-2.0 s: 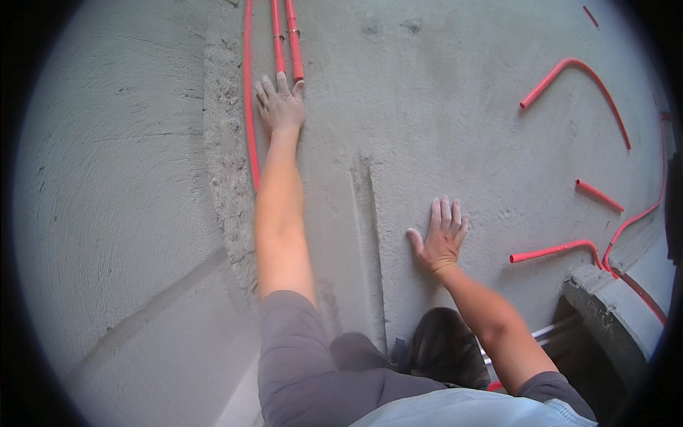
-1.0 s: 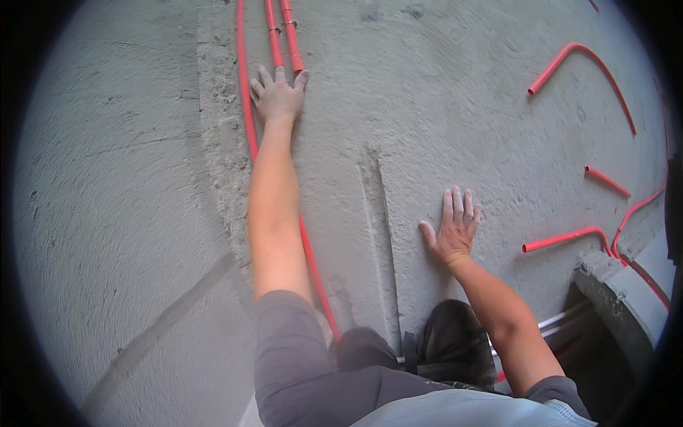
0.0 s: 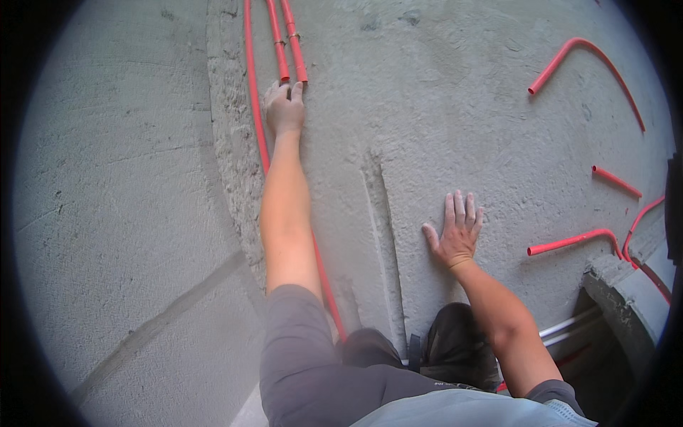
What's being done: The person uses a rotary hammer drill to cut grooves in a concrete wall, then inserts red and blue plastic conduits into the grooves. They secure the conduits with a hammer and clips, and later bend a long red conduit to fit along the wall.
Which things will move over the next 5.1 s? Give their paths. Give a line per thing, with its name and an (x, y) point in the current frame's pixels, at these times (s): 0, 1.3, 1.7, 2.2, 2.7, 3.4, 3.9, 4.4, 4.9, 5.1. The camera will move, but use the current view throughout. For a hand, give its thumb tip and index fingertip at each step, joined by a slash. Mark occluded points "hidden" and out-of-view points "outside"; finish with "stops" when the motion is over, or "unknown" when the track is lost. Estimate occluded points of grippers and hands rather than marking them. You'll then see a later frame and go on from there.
long red conduit: (319, 256) (319, 256) (319, 256) (319, 256) (360, 300) (358, 306) (357, 306) (360, 307) (356, 321) (358, 322)
left hand: (306, 87)/(286, 80) (350, 371)/(348, 370) (348, 391)/(339, 384) (362, 378)/(359, 373) (374, 377)/(372, 375) (373, 371)/(372, 367) (374, 371)/(372, 365) (376, 373)/(375, 367) (369, 381)/(374, 376) (369, 382)/(375, 377)
right hand: (427, 228)/(452, 196) (432, 216)/(455, 186) (429, 199)/(452, 172) (366, 311)/(364, 299) (339, 295)/(348, 287) (336, 265)/(343, 260) (337, 267)/(342, 262) (341, 266)/(346, 260) (337, 279)/(341, 268) (337, 279)/(340, 264)

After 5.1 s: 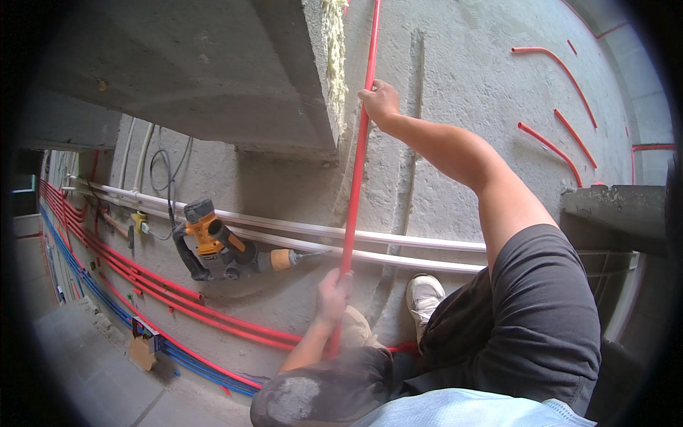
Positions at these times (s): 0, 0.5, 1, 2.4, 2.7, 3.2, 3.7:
long red conduit: (360, 160) (368, 167) (367, 173) (354, 208) (358, 199) (356, 204) (358, 183)
left hand: (348, 272)/(353, 274) (347, 262)/(356, 276) (342, 262)/(334, 268) (326, 376)/(324, 373) (332, 370)/(323, 369) (333, 366)/(323, 366) (333, 347)/(326, 341)
right hand: (362, 93)/(366, 88) (365, 87)/(368, 91) (362, 98)/(362, 105) (356, 188)/(355, 189) (345, 165)/(347, 179) (355, 146)/(345, 161) (354, 144)/(350, 164)

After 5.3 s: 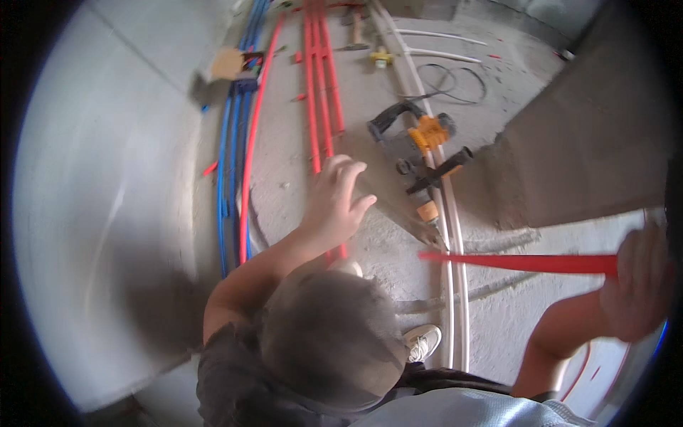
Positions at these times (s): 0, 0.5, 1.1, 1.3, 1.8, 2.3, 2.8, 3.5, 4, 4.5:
long red conduit: (576, 264) (494, 203) (473, 164) (434, 138) (335, 104) (324, 79) (316, 71) (321, 74) (331, 64) (430, 7)
gray bending spring with blue pull wire: hidden hidden hidden hidden hidden (340, 25) (340, 25) (355, 10) hidden hidden
left hand: (368, 198)/(362, 163) (469, 197)/(495, 183) (456, 151)/(454, 142) (414, 129)/(414, 125) (336, 103)/(326, 98) (337, 83)/(331, 83) (335, 84)/(330, 84) (336, 82)/(331, 82) (317, 42)/(305, 39) outside

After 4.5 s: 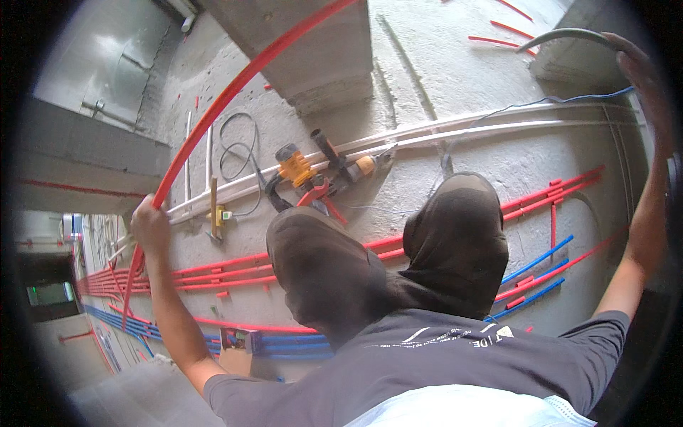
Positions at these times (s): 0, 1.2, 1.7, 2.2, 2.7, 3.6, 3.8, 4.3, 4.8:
long red conduit: (184, 155) outside outside (318, 57) (298, 89) (317, 125) (336, 122) (306, 142) (336, 138)
gray bending spring with blue pull wire: hidden outside (401, 9) (392, 51) (384, 75) (333, 133) (350, 130) (363, 129) (359, 143)
left hand: (164, 195)/(159, 208) (440, 12)/(397, 8) (391, 3)/outside (345, 46)/(343, 41) (347, 90)/(338, 82) (280, 148)/(276, 148) (287, 147)/(285, 147) (323, 139)/(321, 134) (335, 142)/(332, 138)

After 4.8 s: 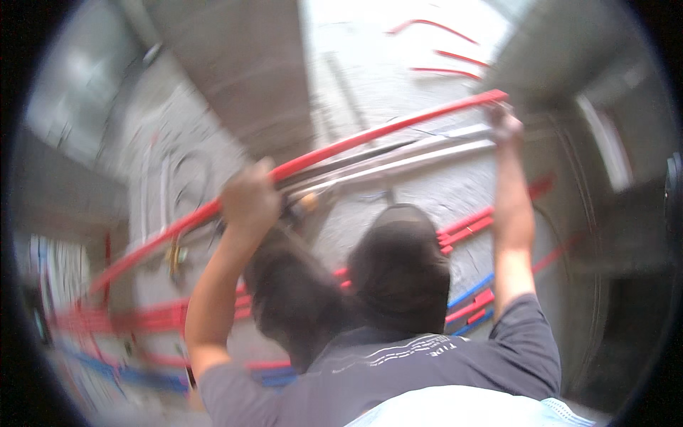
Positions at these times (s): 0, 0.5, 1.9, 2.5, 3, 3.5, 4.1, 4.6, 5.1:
long red conduit: (277, 174) (307, 173) (349, 164) (284, 241) (288, 245) (284, 252) (294, 245) (282, 245) (284, 246)
gray bending spring with blue pull wire: (304, 176) (325, 177) (467, 156) (527, 142) (526, 151) (520, 152) (494, 148) hidden hidden
left hand: (277, 178)/(274, 174) (284, 193)/(277, 185) (316, 201)/(284, 193) (225, 274)/(215, 284) (231, 274)/(221, 285) (234, 263)/(220, 277) (238, 271)/(228, 284) (233, 268)/(223, 280) (237, 267)/(228, 278)
right hand: (510, 102)/(506, 100) (516, 96)/(513, 97) (509, 140)/(499, 135) (584, 129)/(578, 132) (584, 135)/(578, 140) (563, 123)/(555, 132) (529, 159)/(492, 147) (486, 161)/(454, 161) (507, 166)/(479, 159)

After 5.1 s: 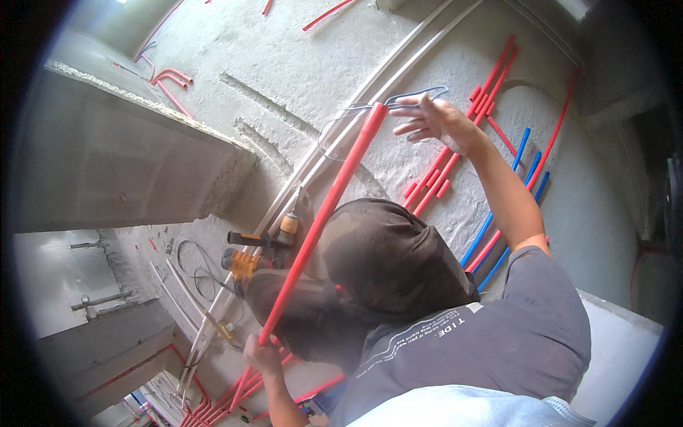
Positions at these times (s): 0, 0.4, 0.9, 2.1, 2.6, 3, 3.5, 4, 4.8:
long red conduit: (288, 288) (285, 288) (263, 263) (317, 244) (331, 237) (339, 231) (341, 236) (350, 225) (350, 222)
left hand: (263, 331)/(263, 343) (264, 328)/(264, 340) (259, 287)/(251, 300) (275, 301)/(255, 311) (291, 294)/(271, 305) (288, 303)/(271, 315) (314, 279)/(321, 294) (306, 259)/(323, 284) (323, 280)/(337, 300)
right hand: (429, 89)/(398, 97) (421, 72)/(398, 62) (368, 129)/(363, 64) (499, 153)/(520, 146) (520, 179)/(539, 178) (516, 182)/(536, 178) (495, 165)/(519, 156) (493, 168)/(517, 161) (489, 176)/(516, 171)

